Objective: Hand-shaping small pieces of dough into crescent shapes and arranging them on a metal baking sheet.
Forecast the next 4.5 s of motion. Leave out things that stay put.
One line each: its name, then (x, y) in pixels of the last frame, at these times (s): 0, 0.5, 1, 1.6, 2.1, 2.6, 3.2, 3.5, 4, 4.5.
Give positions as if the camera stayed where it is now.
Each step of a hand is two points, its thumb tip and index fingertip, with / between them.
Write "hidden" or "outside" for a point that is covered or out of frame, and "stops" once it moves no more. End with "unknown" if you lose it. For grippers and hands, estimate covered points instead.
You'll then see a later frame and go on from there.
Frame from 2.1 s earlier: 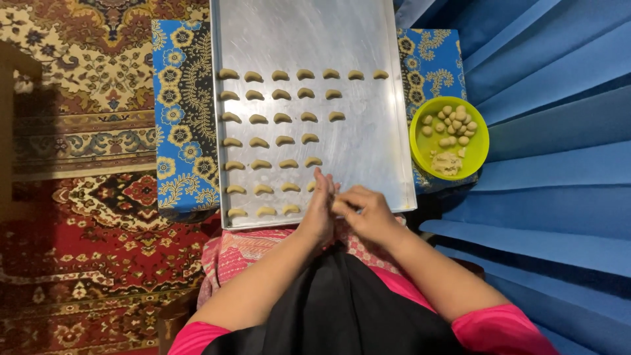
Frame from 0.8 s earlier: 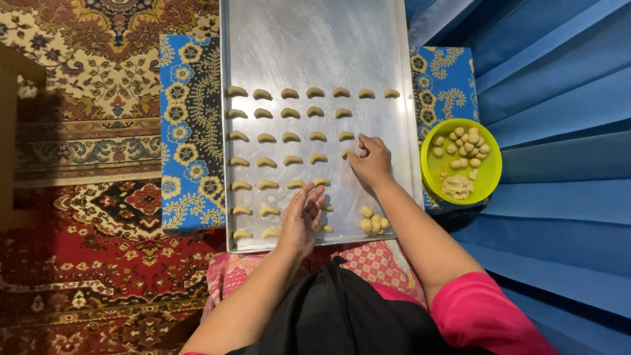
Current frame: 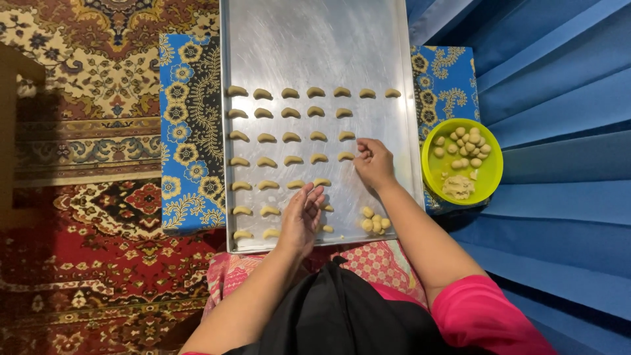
left hand: (302, 190)/(310, 183) (302, 191)/(310, 184) (315, 199)/(323, 192) (311, 206)/(343, 200) (320, 213)/(361, 212) (314, 296)/(332, 204) (332, 215)/(363, 218) (327, 215)/(352, 217) (332, 212)/(365, 218) (322, 269)/(340, 203)
right hand: (360, 157)/(357, 142) (361, 155)/(354, 135) (364, 210)/(367, 208) (311, 295)/(308, 225) (333, 239)/(351, 188) (329, 243)/(345, 196) (333, 226)/(356, 179) (331, 253)/(352, 188) (329, 227)/(354, 181) (329, 246)/(348, 197)

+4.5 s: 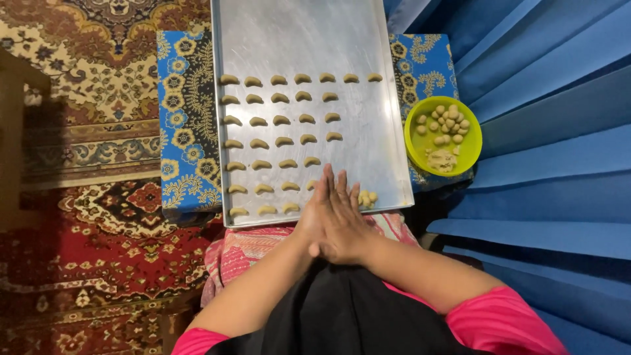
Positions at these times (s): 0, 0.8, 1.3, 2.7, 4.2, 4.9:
crescent dough piece: hidden hidden hidden (340, 204) (336, 156) (337, 159)
left hand: (314, 224)/(330, 168) (304, 173)/(336, 162) (301, 175)/(356, 183) (327, 179)/(320, 170) (282, 188)/(292, 182) (280, 187)/(301, 184)
right hand: (321, 211)/(337, 161) (305, 246)/(330, 172) (326, 209)/(351, 149) (337, 212)/(336, 207) (340, 164)/(344, 147) (363, 184)/(362, 172)

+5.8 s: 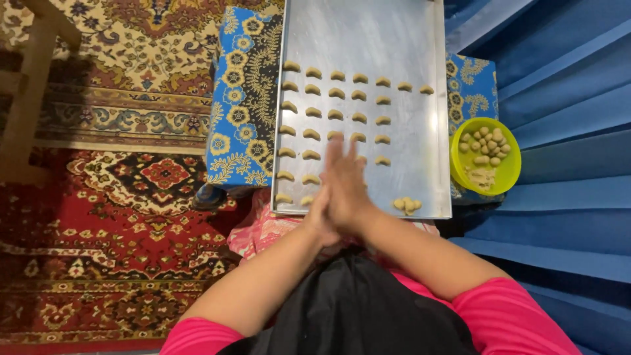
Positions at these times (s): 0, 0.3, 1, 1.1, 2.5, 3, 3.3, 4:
left hand: (328, 168)/(355, 167) (312, 170)/(354, 173) (319, 162)/(356, 167) (316, 160)/(356, 168) (374, 178)/(404, 195) (371, 178)/(416, 192) (380, 168)/(412, 170) (391, 251)/(387, 189)
right hand: (324, 180)/(332, 142) (318, 181)/(338, 137) (307, 203)/(344, 148) (310, 264)/(321, 179) (360, 249)/(383, 180) (369, 223)/(403, 170) (361, 240)/(386, 180) (369, 221)/(398, 165)

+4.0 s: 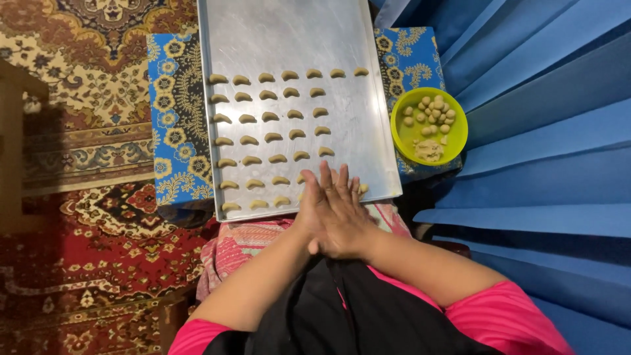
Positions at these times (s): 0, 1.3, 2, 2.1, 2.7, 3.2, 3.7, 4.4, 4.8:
crescent dough piece: hidden hidden hidden hidden (332, 228) (328, 219) (333, 190) (326, 170) (326, 171)
left hand: (316, 241)/(308, 179) (294, 202)/(345, 186) (293, 203)/(338, 179) (295, 200)/(342, 173) (283, 184)/(335, 179) (292, 173)/(307, 169) (297, 174)/(292, 158) (248, 171)/(258, 163) (252, 171)/(264, 164)
right hand: (320, 212)/(333, 152) (328, 210)/(352, 155) (327, 208)/(361, 152) (312, 247)/(338, 177) (360, 231)/(346, 152) (332, 222)/(328, 209) (337, 192)/(338, 185) (330, 175)/(331, 167) (347, 190)/(355, 177)

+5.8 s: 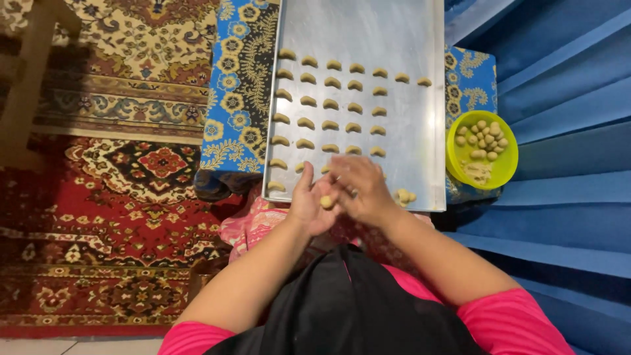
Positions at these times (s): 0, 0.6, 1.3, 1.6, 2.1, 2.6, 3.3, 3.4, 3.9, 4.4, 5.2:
left hand: (304, 165)/(338, 167) (321, 166)/(342, 156) (370, 162)/(402, 165) (366, 174)/(389, 169) (384, 190)/(407, 201) (371, 178)/(401, 182) (371, 172)/(404, 174) (370, 167)/(414, 174) (364, 182)/(406, 203) (381, 280)/(376, 188) (369, 173)/(393, 168)
right hand: (332, 194)/(326, 167) (314, 247)/(332, 173) (366, 214)/(391, 162) (364, 253)/(385, 177) (379, 201)/(413, 156) (360, 256)/(384, 182) (359, 255)/(382, 182) (361, 218)/(401, 165) (362, 211)/(404, 160) (367, 212)/(392, 165) (362, 217)/(388, 168)

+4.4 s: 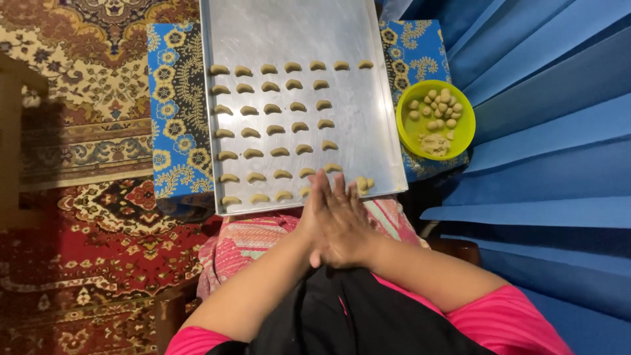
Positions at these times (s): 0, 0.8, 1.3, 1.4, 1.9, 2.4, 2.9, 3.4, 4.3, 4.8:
crescent dough piece: hidden hidden hidden hidden (333, 207) (333, 200) (336, 192) (339, 185) stops
left hand: (322, 274)/(311, 181) (309, 167)/(341, 156) (305, 166)/(356, 166) (307, 163)/(343, 158) (305, 167)/(356, 171) (298, 176)/(326, 166) (332, 168)/(335, 163) (294, 163)/(295, 160) (308, 172)/(311, 172) (307, 172)/(310, 172)
right hand: (321, 205)/(335, 154) (318, 210)/(333, 157) (317, 207)/(349, 145) (308, 242)/(326, 169) (325, 201)/(347, 142) (328, 214)/(332, 193) (337, 208)/(339, 206) (341, 189)/(340, 183) (339, 192)/(340, 180) (359, 189)/(367, 182)

